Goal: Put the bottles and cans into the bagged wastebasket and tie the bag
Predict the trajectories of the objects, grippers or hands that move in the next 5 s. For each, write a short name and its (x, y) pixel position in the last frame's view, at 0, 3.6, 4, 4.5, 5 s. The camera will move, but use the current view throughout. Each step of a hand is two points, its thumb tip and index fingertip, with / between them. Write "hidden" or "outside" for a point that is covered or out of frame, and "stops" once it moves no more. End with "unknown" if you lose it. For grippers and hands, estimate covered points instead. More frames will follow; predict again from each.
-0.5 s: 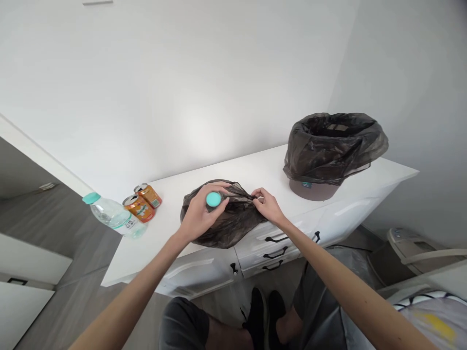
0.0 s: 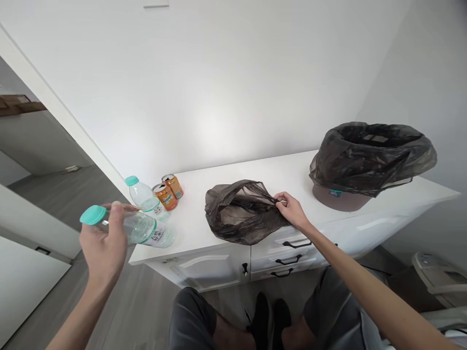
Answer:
clear plastic bottle with teal cap: (133, 227) (134, 218) stops
loose black plastic bag: (243, 212) (233, 240) (225, 232) (227, 232) (228, 211)
left hand: (120, 205)/(133, 211) (203, 212)/(202, 215) (191, 207)/(191, 211) (192, 208)/(189, 206) (188, 171)/(183, 169)

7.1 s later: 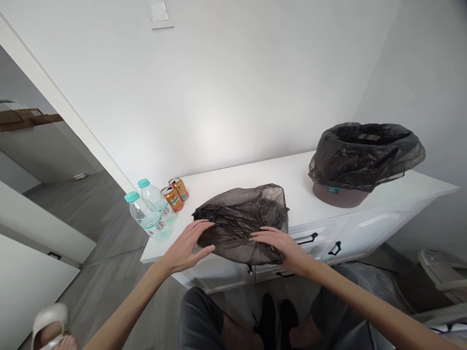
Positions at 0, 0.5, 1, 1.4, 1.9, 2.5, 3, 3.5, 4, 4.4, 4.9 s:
loose black plastic bag: (243, 223) (250, 213) (258, 208) (255, 211) (255, 217) (256, 211) (250, 218) (254, 215) (256, 215) (255, 217) (256, 208)
left hand: (212, 246)/(216, 226) (209, 225)/(211, 224) (220, 234)/(224, 217) (214, 247)/(218, 226) (219, 240)/(232, 229) (245, 240)/(249, 217) (232, 216)/(235, 202) (253, 223)/(255, 209) (246, 225)/(250, 210) (235, 227)/(238, 212) (224, 224)/(224, 210)
right hand: (272, 254)/(249, 244) (283, 197)/(286, 183) (233, 222)/(232, 206) (258, 204)/(259, 196) (234, 250)/(225, 225) (254, 242)/(253, 207) (266, 215)/(264, 207) (268, 211)/(264, 195) (251, 220)/(249, 208) (250, 222)/(250, 209) (241, 225)/(245, 212)

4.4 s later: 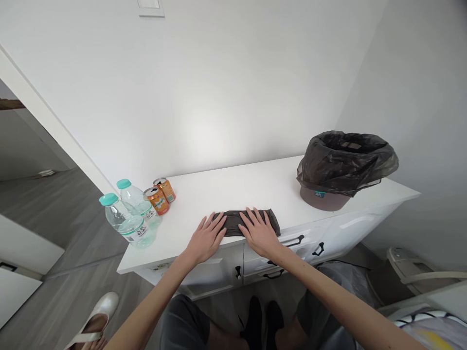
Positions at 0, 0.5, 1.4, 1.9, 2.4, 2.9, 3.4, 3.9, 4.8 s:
loose black plastic bag: (245, 222) (247, 213) (273, 174) (256, 173) stops
wastebasket lined with black bag: (341, 168) (341, 168) (341, 168) (338, 169) (326, 172) (295, 170) stops
left hand: (225, 233)/(228, 217) (213, 230)/(213, 215) (213, 227)/(212, 216) (212, 229)/(212, 218) stops
right hand: (240, 228)/(241, 214) (232, 231)/(236, 217) (264, 184)/(268, 179) (301, 163)/(300, 145) (318, 158)/(322, 158) (300, 162)/(302, 162) (297, 161)/(309, 166) (295, 167)/(305, 165) (296, 168)/(306, 165)

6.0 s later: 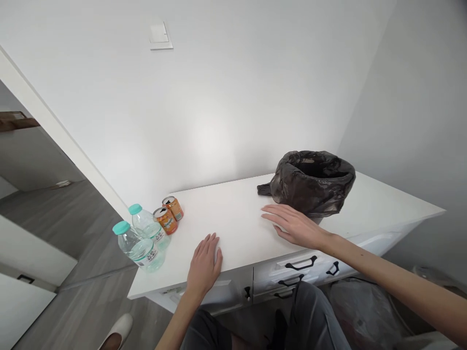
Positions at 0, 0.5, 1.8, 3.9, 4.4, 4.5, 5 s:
wastebasket lined with black bag: (312, 186) (312, 186) (306, 189) (257, 206) stops
right hand: (278, 226)/(260, 217) (273, 243)/(258, 233) (308, 193)/(304, 174) unknown

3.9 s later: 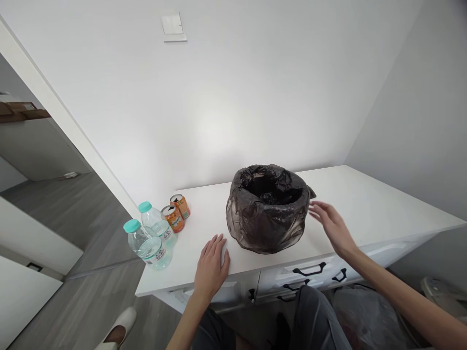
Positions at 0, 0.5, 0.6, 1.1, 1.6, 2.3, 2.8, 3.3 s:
clear plastic bottle with teal cap: (147, 246) (147, 246) (147, 246) (147, 246) (147, 246) (166, 243) (218, 152) (254, 188)
left hand: (227, 253)/(228, 240) (226, 252)/(227, 239) (226, 252)/(227, 239) (226, 254)/(228, 241) (153, 254)/(135, 237) (159, 240)/(147, 221) unknown

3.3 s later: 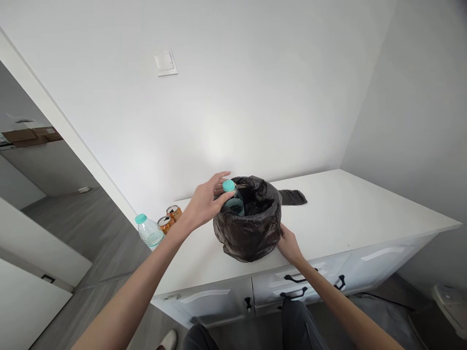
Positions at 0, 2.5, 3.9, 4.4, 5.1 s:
clear plastic bottle with teal cap: (151, 233) (247, 218) hidden hidden hidden
orange soda can: (166, 225) (166, 225) (169, 232) (168, 236) (234, 195)
left hand: (235, 192)/(234, 175) (238, 216)/(243, 208) (170, 227)/(157, 218) (170, 229)/(161, 222) (237, 195)/(230, 170)

